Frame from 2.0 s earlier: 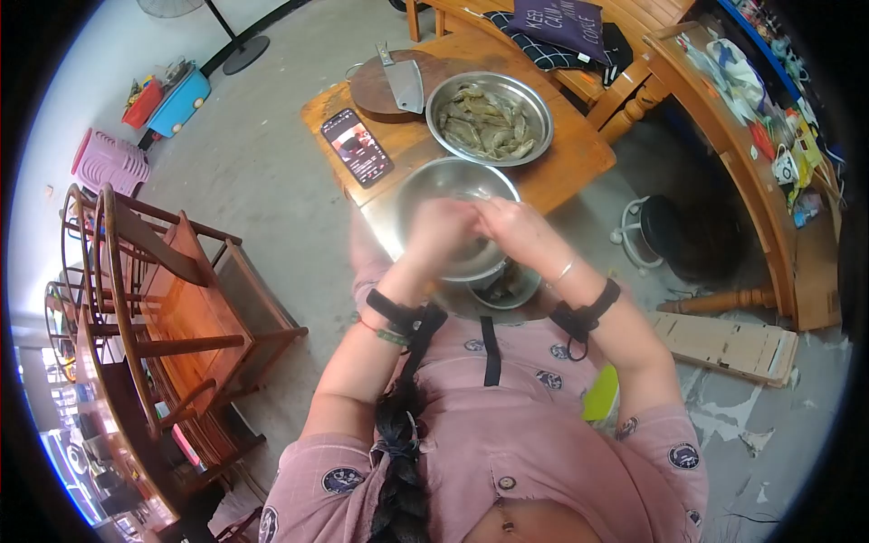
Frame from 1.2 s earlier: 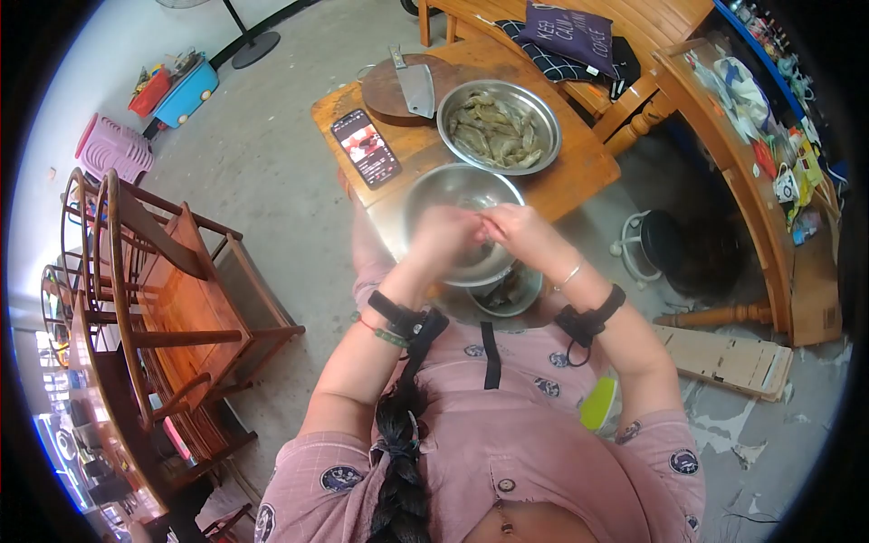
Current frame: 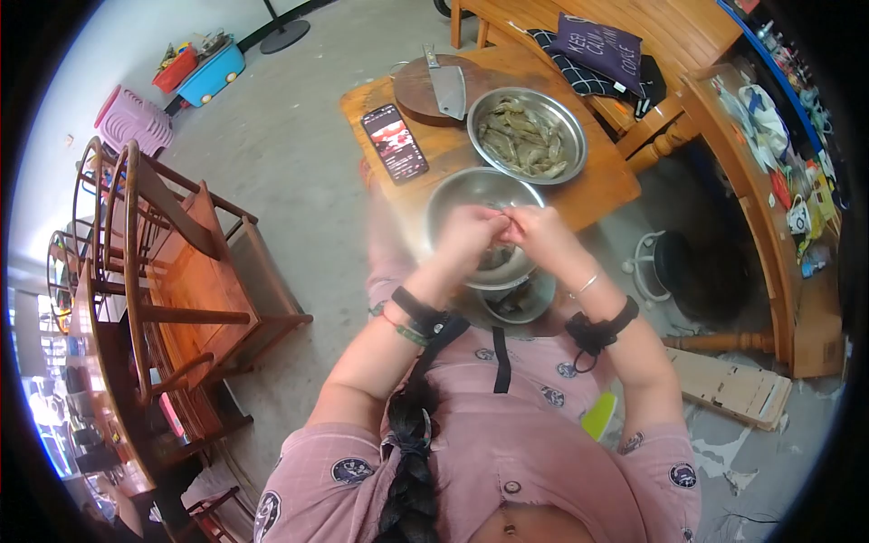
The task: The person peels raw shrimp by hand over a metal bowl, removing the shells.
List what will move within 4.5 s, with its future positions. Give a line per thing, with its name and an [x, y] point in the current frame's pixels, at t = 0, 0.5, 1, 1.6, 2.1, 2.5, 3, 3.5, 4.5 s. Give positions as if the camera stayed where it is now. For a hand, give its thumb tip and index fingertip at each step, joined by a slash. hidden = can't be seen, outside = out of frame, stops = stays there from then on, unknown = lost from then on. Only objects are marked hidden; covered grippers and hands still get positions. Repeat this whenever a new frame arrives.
raw shrimp: [505, 216] [503, 215] [514, 214] [518, 211] [518, 205] [512, 207] hidden hidden [521, 228]
left hand: [508, 215]/[510, 219] [500, 211]/[506, 215] [511, 213]/[513, 209] [515, 213]/[512, 201] [508, 207]/[504, 204] [501, 219]/[499, 208] [527, 236]/[531, 218] [518, 196]/[520, 184] [509, 221]/[508, 229]
right hand: [510, 224]/[512, 219] [508, 220]/[508, 215] [520, 208]/[514, 206] [526, 212]/[520, 207] [521, 202]/[511, 194] [517, 197]/[509, 202] [548, 202]/[542, 204] [541, 234]/[537, 240] [534, 231]/[535, 220]

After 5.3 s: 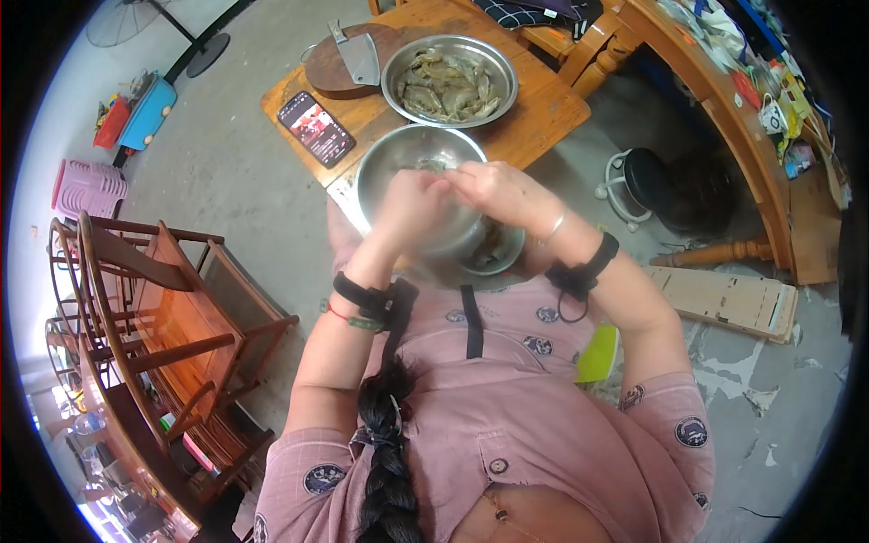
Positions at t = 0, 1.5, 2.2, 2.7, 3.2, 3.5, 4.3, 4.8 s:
right hand: [462, 189]/[461, 180] [457, 177]/[449, 170] [458, 173]/[448, 164] [453, 178]/[449, 173] [454, 184]/[457, 183] [453, 186]/[453, 185] [456, 190]/[460, 188] [453, 180]/[450, 177]

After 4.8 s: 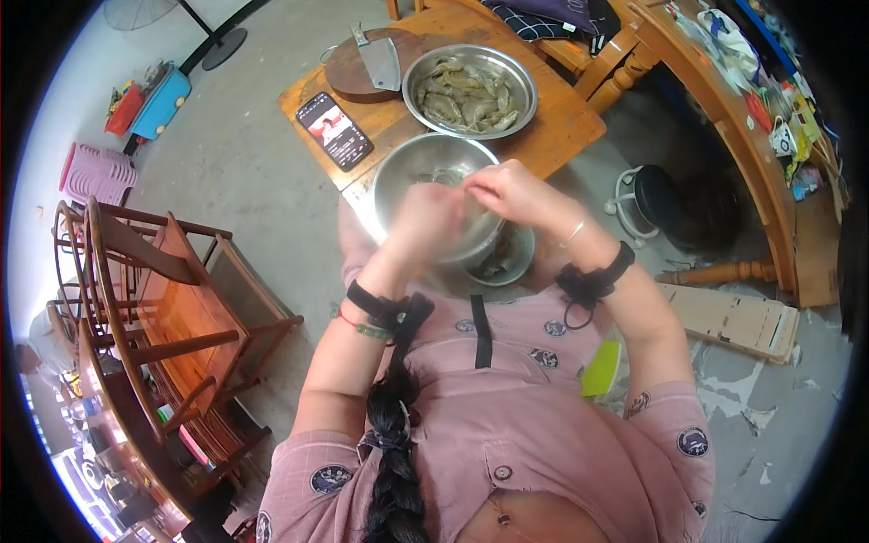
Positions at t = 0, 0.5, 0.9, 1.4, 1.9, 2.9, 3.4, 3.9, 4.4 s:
raw shrimp: [467, 195] [465, 193] [473, 194] [469, 181] [474, 185] [483, 182] [475, 177] [449, 172] [455, 188]
left hand: [459, 193]/[462, 205] [460, 189]/[463, 201] [462, 188]/[468, 197] [457, 177]/[464, 185] [459, 181]/[462, 174] [474, 194]/[485, 181] [462, 180]/[464, 167] [433, 161]/[433, 144] [441, 181]/[439, 173]
right hand: [473, 192]/[470, 189] [477, 192]/[470, 190] [476, 186]/[471, 187] [475, 176]/[464, 173] [484, 170]/[473, 172] [487, 179]/[484, 181] [485, 172]/[481, 174] [521, 193]/[521, 190] [537, 205]/[536, 201]

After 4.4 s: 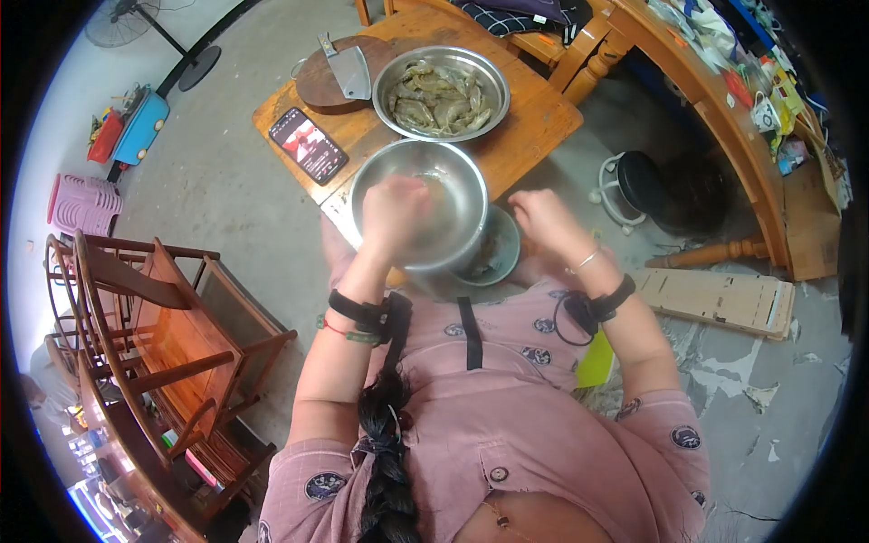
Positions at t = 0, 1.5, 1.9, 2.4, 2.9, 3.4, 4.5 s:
raw shrimp: [432, 194] [454, 198] [453, 199] [446, 199] [454, 194] [465, 191] [468, 171]
left hand: [416, 188]/[414, 180] [445, 196]/[445, 210] [445, 201]/[446, 212] [440, 198]/[441, 208] [441, 197]/[446, 202] [443, 190]/[443, 179] [450, 175]/[450, 180]
right hand: [516, 204]/[514, 200] [461, 208]/[466, 205] [458, 205]/[461, 204] [454, 200]/[457, 199] [458, 192]/[449, 193] [470, 174]/[454, 177] [466, 173]/[456, 177]

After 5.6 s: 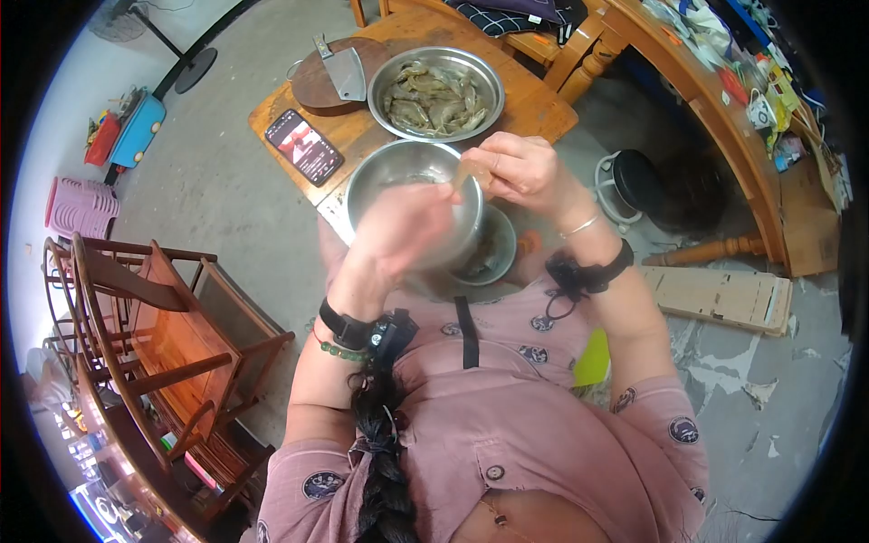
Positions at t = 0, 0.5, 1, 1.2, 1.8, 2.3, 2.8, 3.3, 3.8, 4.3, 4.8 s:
raw shrimp: [466, 174] [434, 185] [426, 199] [424, 205] [432, 204] [432, 204] [432, 204] [432, 204] [432, 204] [432, 204] hidden
raw shrimp: hidden hidden hidden hidden hidden hidden hidden [457, 84] [481, 106] [463, 139] [469, 191]
left hand: [444, 181]/[456, 196] [424, 192]/[429, 197] [420, 201]/[414, 203] [414, 188]/[407, 185] [400, 163]/[395, 159] [412, 187]/[410, 181] [392, 174]/[390, 170] [314, 141]/[320, 133] [297, 130]/[300, 125] [411, 154]/[409, 148] [446, 190]/[450, 189]
right hand: [480, 171]/[471, 156] [511, 185]/[513, 177] [514, 219]/[514, 214] [517, 222]/[512, 212] [522, 174]/[511, 162] [471, 107]/[461, 103] [442, 108]/[431, 108] [465, 83]/[452, 72] [482, 108]/[474, 95] [453, 150]/[446, 136] [460, 193]/[453, 180]

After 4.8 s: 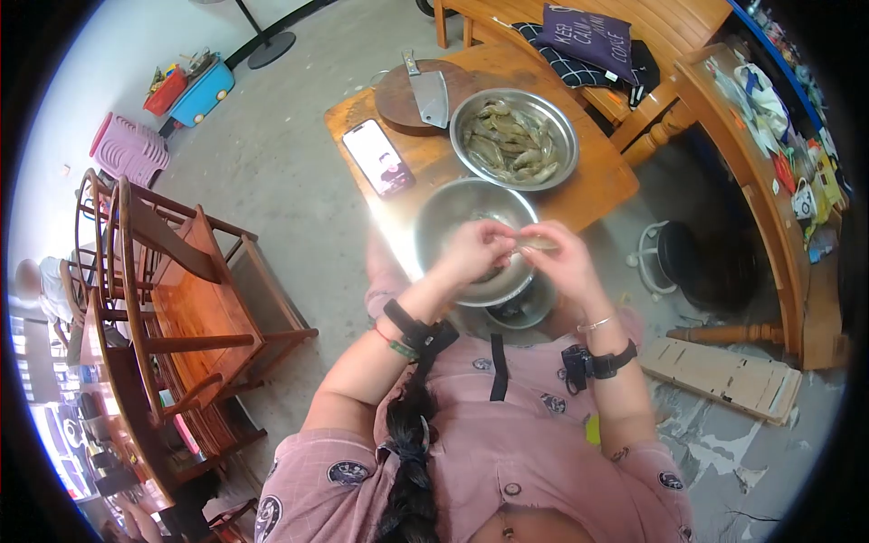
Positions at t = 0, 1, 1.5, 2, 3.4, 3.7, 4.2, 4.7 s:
raw shrimp: [535, 244] [518, 246] [513, 241] [508, 236] [508, 231] [513, 232] [518, 226] [536, 245]
left hand: [514, 238]/[516, 237] [510, 244]/[508, 246] [505, 242]/[500, 255] [506, 233]/[511, 241] [507, 222]/[507, 223] [505, 222]/[512, 228] [516, 219]/[514, 217] [520, 239]/[523, 222]
right hand: [527, 245]/[524, 231] [518, 257]/[524, 248] [517, 254]/[526, 244] [524, 245]/[524, 236] [515, 239]/[523, 231] [520, 237]/[529, 227] [520, 233]/[528, 235] [529, 241]/[544, 253]

